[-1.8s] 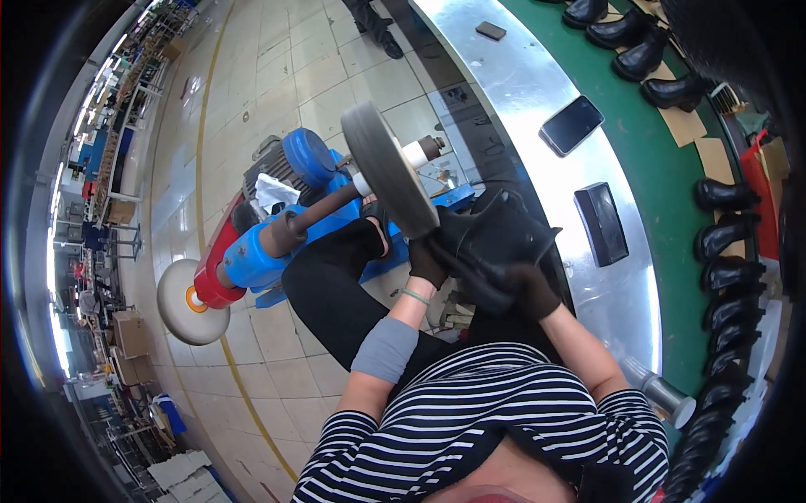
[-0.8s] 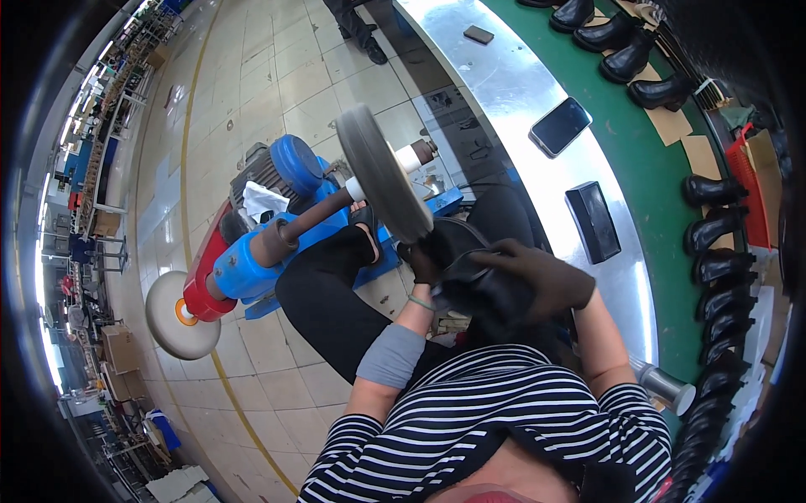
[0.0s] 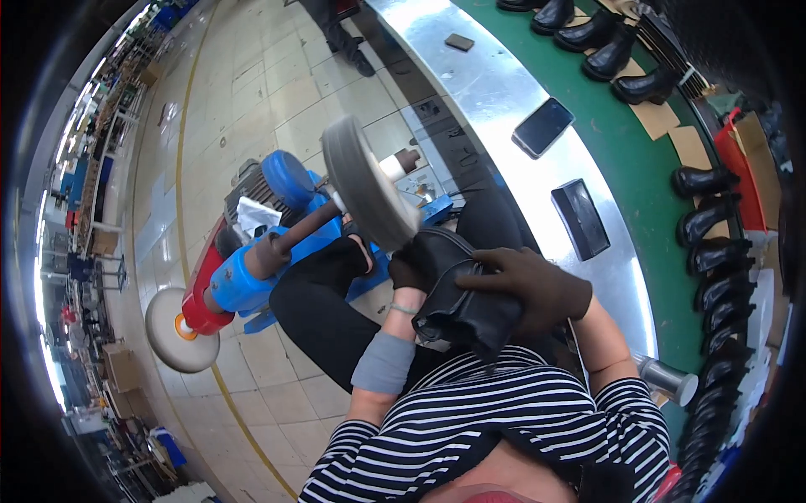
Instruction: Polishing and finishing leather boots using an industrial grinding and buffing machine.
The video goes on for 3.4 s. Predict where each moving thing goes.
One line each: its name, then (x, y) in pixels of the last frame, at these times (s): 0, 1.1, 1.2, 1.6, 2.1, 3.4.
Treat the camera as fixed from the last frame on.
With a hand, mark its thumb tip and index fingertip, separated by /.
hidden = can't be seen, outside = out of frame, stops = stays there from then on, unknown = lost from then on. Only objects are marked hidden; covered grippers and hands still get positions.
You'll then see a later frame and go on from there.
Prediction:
black leather ankle boot: (461, 292) (419, 261) (419, 260) (419, 261) (411, 291) (440, 271)
left hand: (422, 248)/(426, 240) (406, 249)/(424, 236) (398, 244)/(415, 233) (401, 248)/(419, 234) (380, 292)/(408, 273) (420, 270)/(437, 260)
right hand: (508, 337)/(463, 279) (415, 215)/(404, 228) (415, 209)/(402, 223) (416, 194)/(390, 205) (442, 250)/(429, 233) (422, 200)/(408, 194)

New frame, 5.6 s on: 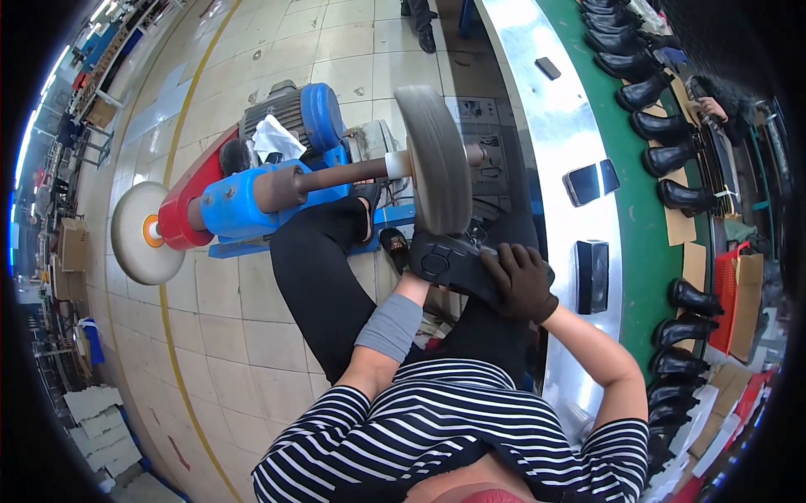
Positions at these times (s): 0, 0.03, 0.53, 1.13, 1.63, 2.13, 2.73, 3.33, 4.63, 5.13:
black leather ankle boot: (463, 264) (463, 262) (434, 253) (483, 304) (456, 280) (724, 299) (711, 263) (702, 268) stops
black leather ankle boot: (689, 197) (689, 197) (689, 197) (689, 197) (689, 197) (689, 197) (689, 197) (692, 220) (643, 305) (604, 366)
left hand: (427, 212)/(449, 209) (425, 212)/(447, 208) (394, 213)/(415, 204) (420, 219)/(444, 215) (370, 217)/(394, 197) (517, 260)/(534, 238) (460, 259)/(463, 262) (457, 258)/(457, 262) (355, 295)/(359, 286) (334, 294)/(339, 294)
right hand: (491, 294)/(486, 252) (492, 291)/(485, 250) (471, 273)/(456, 236) (519, 285)/(530, 264) (491, 269)/(485, 222) (642, 264)/(616, 233) (668, 243)/(663, 236) (676, 213)/(672, 217) (620, 360)/(619, 341) (492, 424)/(492, 424)

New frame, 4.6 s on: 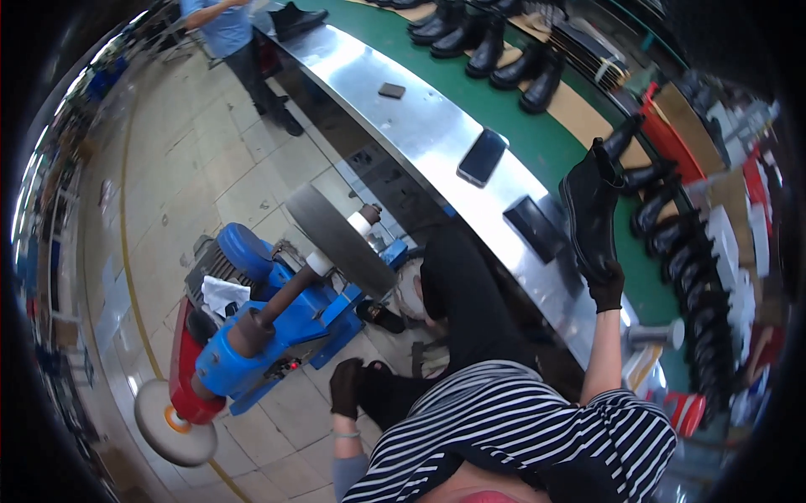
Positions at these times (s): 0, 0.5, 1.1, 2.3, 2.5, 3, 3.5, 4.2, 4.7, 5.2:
black leather ankle boot: (592, 211) (598, 281) stops
tan fabric seat pad: hidden (503, 401) (481, 412) (484, 429) (491, 464) (515, 495) (514, 455) (441, 378) stops
left hand: (361, 372)/(360, 363) (348, 382)/(352, 380) (312, 388)/(315, 388) (319, 381)/(322, 380) (319, 377)/(322, 377) (339, 376)/(341, 378) (339, 373)/(342, 375) (417, 422)/(427, 403) (433, 403)/(446, 385) (428, 387)/(440, 374)
right hand: (611, 263)/(600, 250) (549, 391)/(551, 390) (494, 424)/(511, 427) (469, 417)/(489, 427) (505, 470)/(518, 479) outside (507, 436)/(523, 441) (521, 310)/(525, 283) (524, 314)/(519, 287) (520, 323)/(512, 285)

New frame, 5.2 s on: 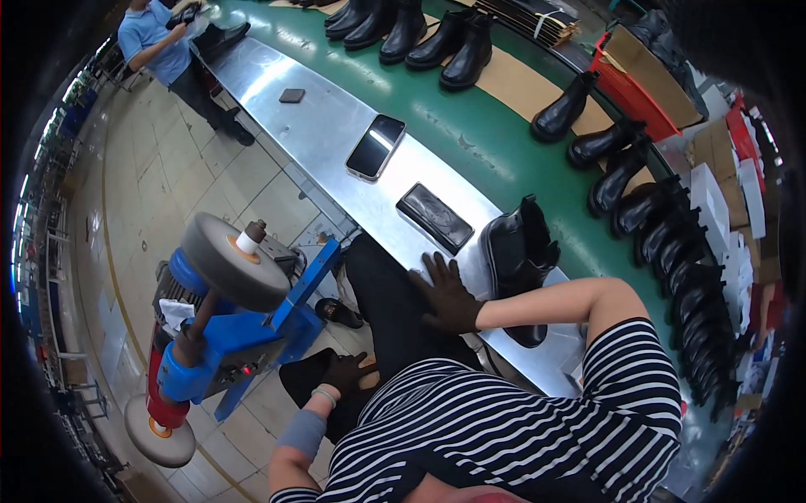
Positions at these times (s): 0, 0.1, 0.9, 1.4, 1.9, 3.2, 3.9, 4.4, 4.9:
black leather ankle boot: (519, 264) (519, 264) (519, 268) (391, 289) (363, 309) (321, 325) (329, 318) (329, 321) (344, 311)
left hand: (364, 380)/(375, 367) (364, 378)/(370, 364) (379, 354)/(373, 333) (377, 346)/(346, 309) (298, 294)/(314, 288) (263, 289)/(278, 275) (285, 294)/(300, 282) (278, 297)/(291, 285) (316, 292)/(326, 285)
right hand: (428, 315)/(414, 274) (422, 312)/(399, 269) (519, 204)/(507, 205) (450, 230)/(447, 229) (323, 298)/(307, 287) (298, 235)/(280, 248) (319, 225)/(291, 241) (297, 242)/(275, 249) (351, 348)/(334, 294)

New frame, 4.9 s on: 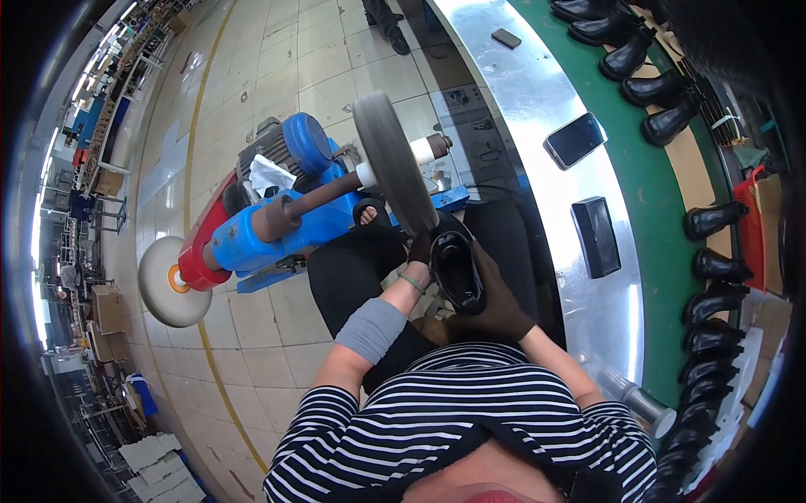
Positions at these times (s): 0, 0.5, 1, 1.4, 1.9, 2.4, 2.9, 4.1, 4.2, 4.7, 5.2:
black leather ankle boot: (456, 264) (472, 249) (459, 282) (420, 262) (496, 262) (435, 304) (444, 237) (424, 247) (426, 251) (448, 290) (450, 261)
left hand: (429, 229)/(442, 227) (403, 197)/(423, 188) (408, 215)/(428, 206) (378, 205)/(387, 197) (443, 258)/(442, 232) (426, 272)/(444, 274) (430, 208)/(433, 196) (398, 206)/(401, 196) (401, 213)/(408, 204) (417, 258)/(431, 252) (412, 239)/(423, 229)
right hand: (462, 309)/(477, 250) (478, 257)/(456, 255) (491, 324)/(450, 264) (459, 296)/(417, 242) (545, 298)/(538, 247) (446, 275)/(446, 258) (450, 193)/(446, 187) (425, 172)/(403, 172) (423, 180)/(402, 179) (433, 252)/(417, 241) (457, 190)/(441, 190)

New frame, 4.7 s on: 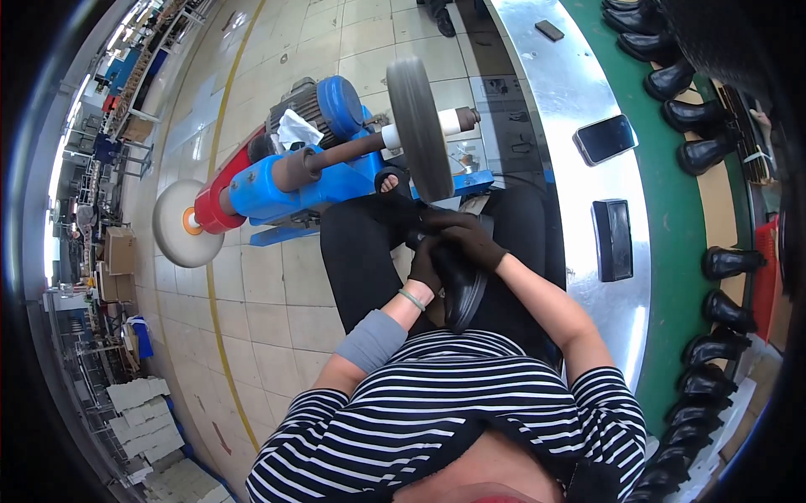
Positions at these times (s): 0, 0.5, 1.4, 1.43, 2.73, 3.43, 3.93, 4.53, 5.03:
black leather ankle boot: (456, 274) (462, 246) (463, 241) (464, 240) (500, 243) (469, 213) (429, 210) (472, 228) (500, 245)
left hand: (430, 237)/(445, 234) (428, 216)/(441, 209) (444, 242)/(450, 234) (439, 236)/(446, 229) (473, 194)/(484, 190) (428, 183)/(443, 177) (391, 186)/(406, 175) (435, 195)/(451, 194) (449, 191)/(473, 193)
right hand: (447, 233)/(432, 219) (481, 176)/(466, 173) (474, 179)/(457, 177) (475, 181)/(459, 176) (450, 244)/(441, 209) (485, 231)/(468, 206) (454, 232)/(435, 213) (492, 266)/(511, 237) (510, 275)/(557, 262)

